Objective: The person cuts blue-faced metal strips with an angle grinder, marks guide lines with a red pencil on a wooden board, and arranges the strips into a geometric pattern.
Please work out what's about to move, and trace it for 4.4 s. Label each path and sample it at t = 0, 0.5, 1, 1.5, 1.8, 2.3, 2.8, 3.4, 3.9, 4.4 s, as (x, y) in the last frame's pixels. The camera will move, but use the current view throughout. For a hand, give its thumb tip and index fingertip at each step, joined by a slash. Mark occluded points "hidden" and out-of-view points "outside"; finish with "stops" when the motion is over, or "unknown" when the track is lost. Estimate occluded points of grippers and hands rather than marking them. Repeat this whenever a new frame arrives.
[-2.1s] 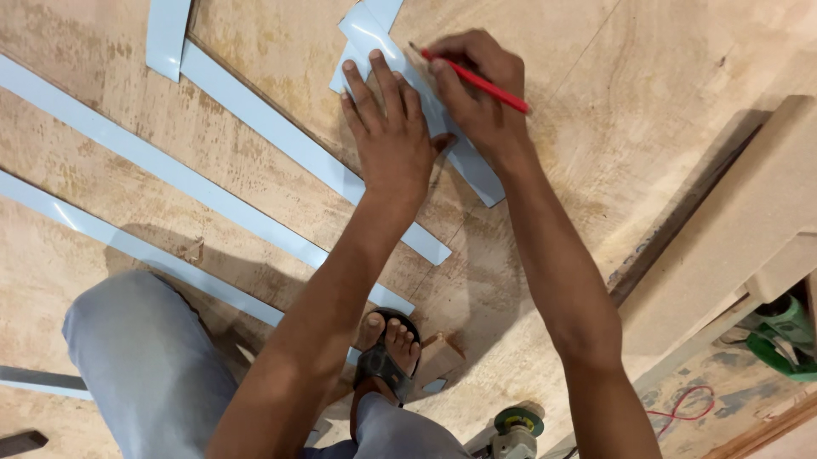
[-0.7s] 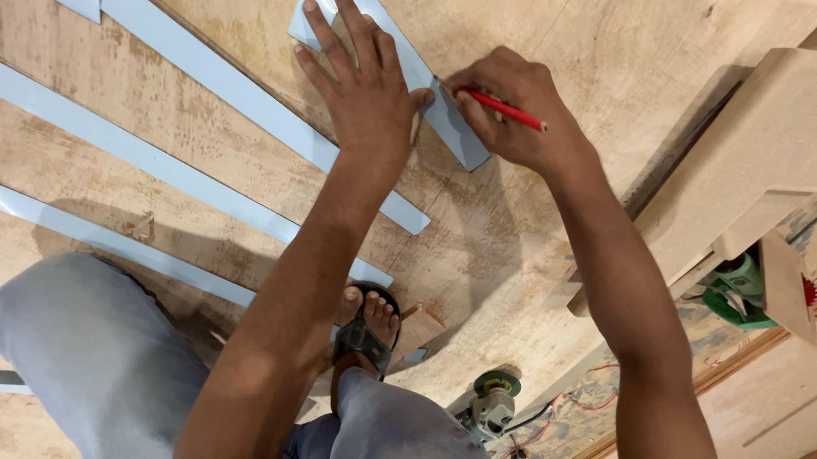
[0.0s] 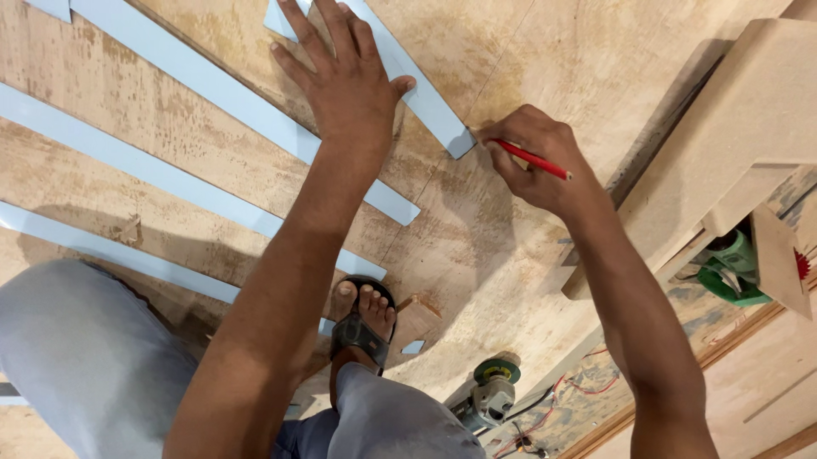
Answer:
red pencil: (523, 156) (439, 41) outside (455, 100) (439, 99) (480, 90) (466, 232) (443, 244) (507, 198) (590, 169)
short blue-faced metal strip: (403, 66) (394, 61) (391, 62) (390, 59) (389, 60) (381, 115) (372, 175) (340, 203) (447, 181) (456, 182)
left hand: (410, 76)/(350, 12) (412, 82)/(349, 12) (411, 82)/(351, 19) (413, 79)/(346, 11) (411, 73)/(340, 4) (325, 39)/outside (386, 184)/(395, 177) (357, 226)/(358, 215) (370, 166)/(342, 121) (367, 152)/(367, 117)
right hand: (487, 141)/(481, 135) (395, 29)/(385, 17) outside (409, 97)/(423, 67) (407, 108)/(418, 70) (430, 78)/(451, 37) (425, 229)/(452, 206) (401, 249)/(411, 239) (491, 204)/(502, 183) (512, 199)/(538, 165)

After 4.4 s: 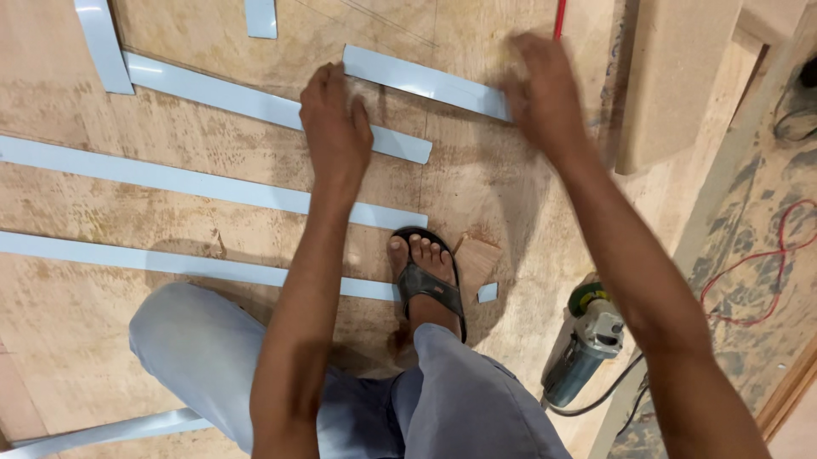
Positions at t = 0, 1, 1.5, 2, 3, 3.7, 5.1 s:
red pencil: (560, 15) (550, 47) stops
short blue-faced metal strip: (437, 84) (419, 98) (409, 95) (417, 102) (397, 99) (401, 85) (415, 77)
left hand: (356, 97)/(344, 66) (336, 62)/(331, 67) (324, 60)/(323, 66) (328, 53)/(326, 61) (312, 77)/(310, 73) (305, 59)/(303, 64) (319, 45)/(319, 54)
right hand: (496, 77)/(498, 27) (360, 131)/(338, 70) (387, 143)/(375, 84) (451, 165)/(448, 110) (438, 129)/(452, 80) (332, 126)/(312, 66) (436, 125)/(433, 72)

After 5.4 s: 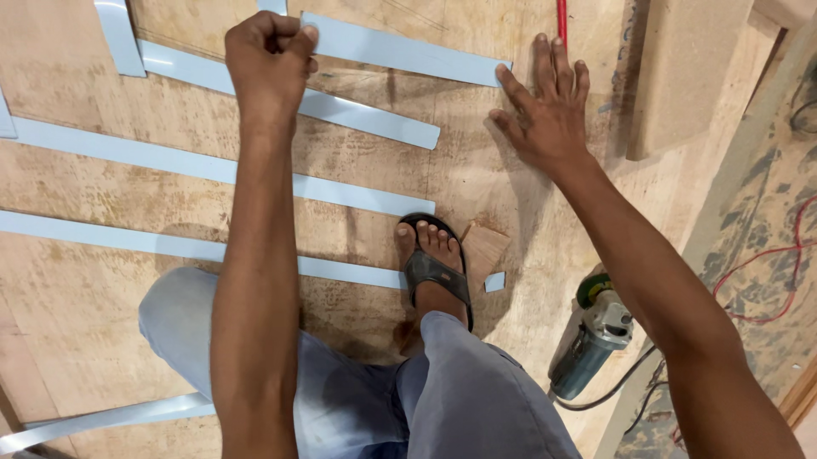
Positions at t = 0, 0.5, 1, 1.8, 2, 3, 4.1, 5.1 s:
short blue-faced metal strip: (407, 54) (410, 61) (409, 61) (431, 66) (432, 64) (466, 85) (462, 86) (458, 78)
left hand: (309, 25)/(307, 33) (278, 45)/(274, 35) (289, 68)/(295, 48) (331, 53)/(327, 49) (334, 62)/(321, 34) (373, 87)/(373, 54) (383, 91)/(388, 64) (326, 83)/(340, 38)
right hand: (479, 110)/(483, 55) (483, 112)/(504, 59) (512, 78)/(520, 45) (367, 80)/(369, 22) (393, 87)/(408, 23) (434, 90)/(439, 53) (447, 75)/(454, 70) (438, 77)/(458, 75)

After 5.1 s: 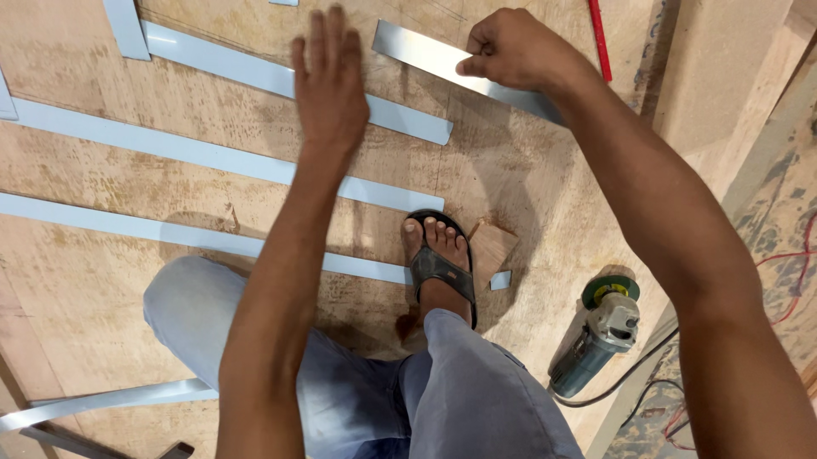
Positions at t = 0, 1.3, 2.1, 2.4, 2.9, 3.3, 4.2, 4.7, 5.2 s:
short blue-faced metal strip: (477, 73) (432, 35) (440, 51) (445, 52) (437, 51) stops
left hand: (339, 72)/(355, 26) (332, 49)/(327, 26) (346, 14)/(341, 17) (344, 14)/(337, 22) (338, 18)/(338, 29) (319, 22)/(320, 19) (409, 94)/(434, 52) (421, 107)/(450, 57) (427, 105)/(450, 52)
right hand: (457, 71)/(478, 69) (451, 65)/(466, 15) (368, 55)/(366, 4) (367, 82)/(353, 20) (375, 88)/(365, 30) (412, 86)/(412, 27) (522, 88)/(539, 43) (521, 91)/(537, 41) (523, 82)/(554, 35)

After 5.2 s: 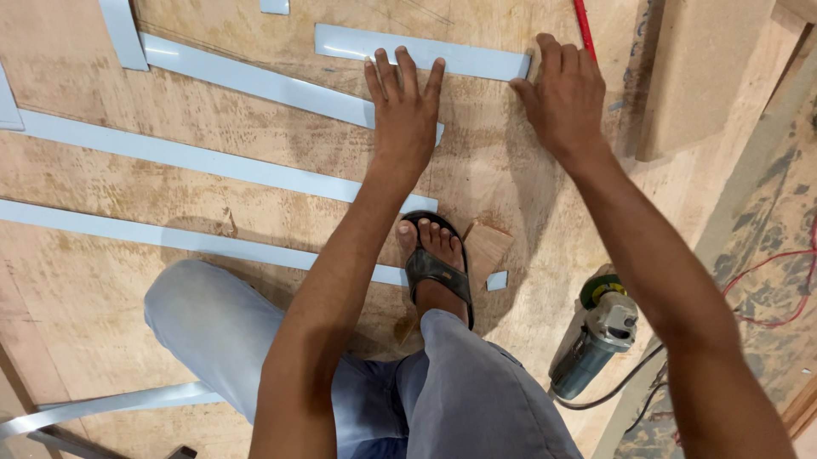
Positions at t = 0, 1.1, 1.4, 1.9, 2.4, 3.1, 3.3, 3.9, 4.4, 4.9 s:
left hand: (417, 109)/(438, 56) (421, 110)/(438, 58) (423, 108)/(439, 53) (421, 110)/(436, 56) (418, 110)/(436, 55) (422, 109)/(437, 56) (419, 110)/(437, 56) (422, 110)/(438, 56) (367, 101)/(353, 58) (334, 61)/(312, 36)
right hand: (511, 84)/(538, 37) (504, 45)/(548, 16) (485, 44)/(522, 24) (491, 54)/(523, 35) (502, 49)/(520, 37) (512, 50)/(523, 45) (512, 49)/(523, 43) (536, 49)/(543, 24) (482, 59)/(502, 21) (455, 54)/(481, 9)

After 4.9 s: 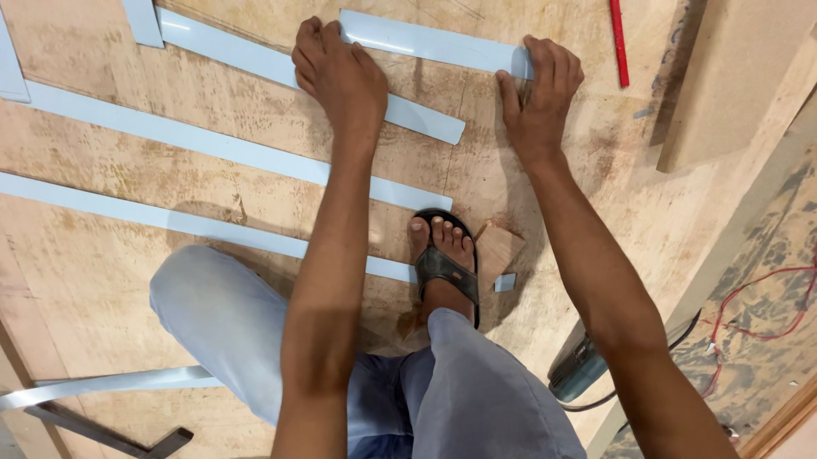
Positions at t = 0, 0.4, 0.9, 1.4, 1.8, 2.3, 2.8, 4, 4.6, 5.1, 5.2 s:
short blue-faced metal strip: (448, 47) (446, 45) (431, 23) outside outside outside outside outside stops
left hand: (358, 48)/(338, 21) (348, 26)/(332, 15) outside outside outside stops
right hand: (487, 51)/(521, 6) (487, 51)/(521, 6) (477, 70)/(497, 20) (444, 36)/outside (439, 32)/outside (432, 34)/outside (431, 27)/outside (466, 48)/(484, 28) (465, 37)/(481, 15) stops

